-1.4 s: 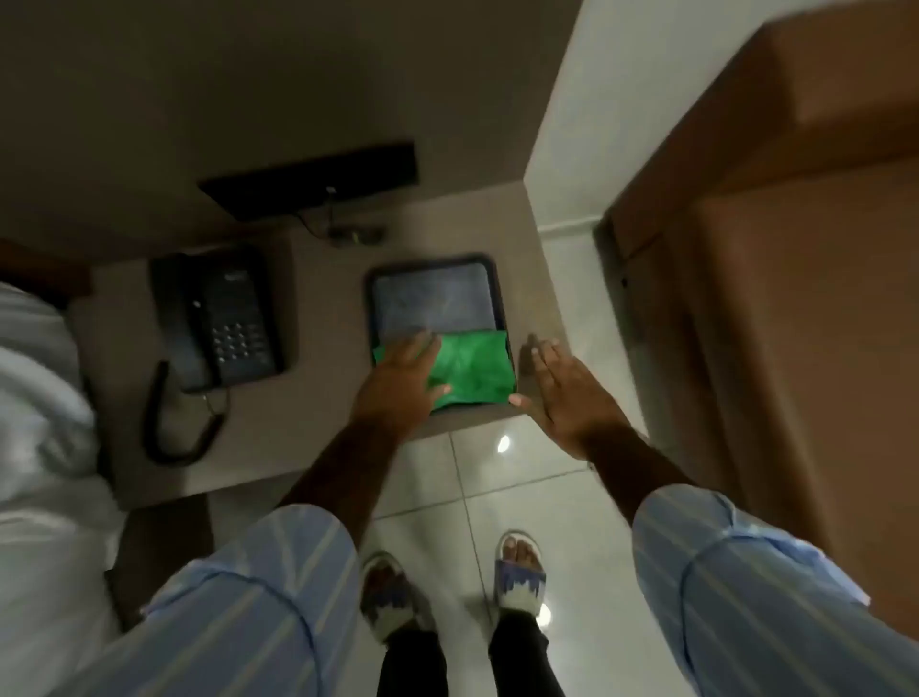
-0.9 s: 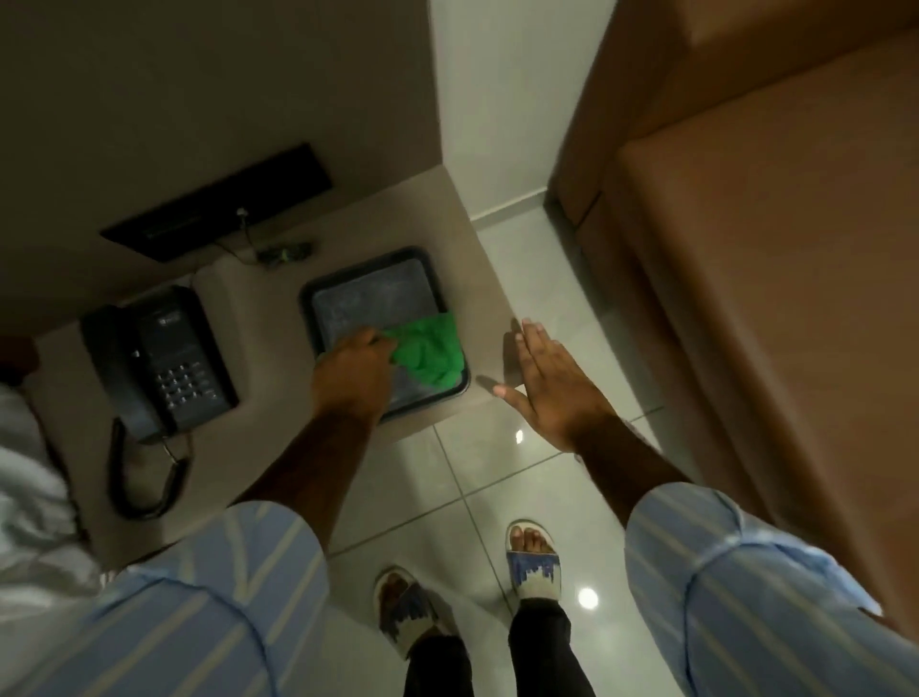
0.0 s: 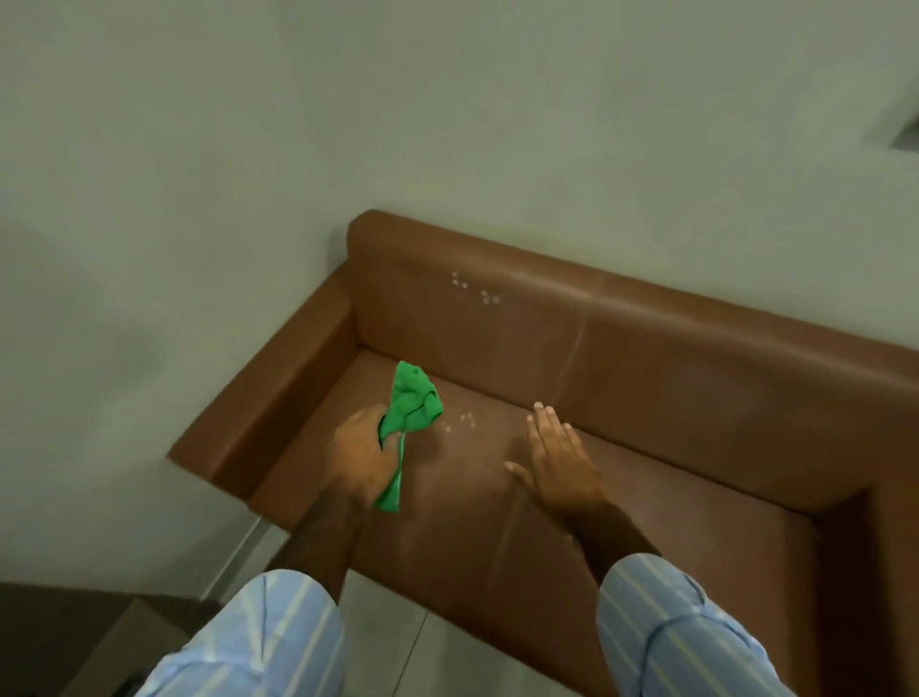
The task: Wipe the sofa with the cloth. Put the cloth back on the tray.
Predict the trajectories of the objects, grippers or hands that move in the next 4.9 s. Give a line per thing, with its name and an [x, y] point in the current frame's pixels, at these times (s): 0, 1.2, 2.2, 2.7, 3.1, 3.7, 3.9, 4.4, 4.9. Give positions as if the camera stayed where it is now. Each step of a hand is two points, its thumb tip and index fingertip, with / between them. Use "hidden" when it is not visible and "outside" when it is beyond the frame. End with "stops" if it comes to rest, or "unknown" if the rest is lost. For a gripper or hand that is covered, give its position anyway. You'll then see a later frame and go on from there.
green cloth: [406, 414] [501, 323] [406, 389] [388, 403] [452, 470] [456, 398] [432, 394] [381, 525] outside
left hand: [399, 434]/[396, 423] [486, 331]/[489, 314] [408, 397]/[402, 390] [389, 414]/[382, 410] [443, 478]/[452, 473] [446, 402]/[456, 396] [433, 400]/[436, 390] [379, 538]/[381, 527] outside
right hand: [506, 456]/[531, 409] [521, 278]/[514, 253] [506, 465]/[528, 447] [514, 471]/[531, 448] [516, 469]/[530, 446] [517, 471]/[531, 448] [515, 468]/[529, 445] [456, 512]/[485, 492] [222, 693]/[222, 650]

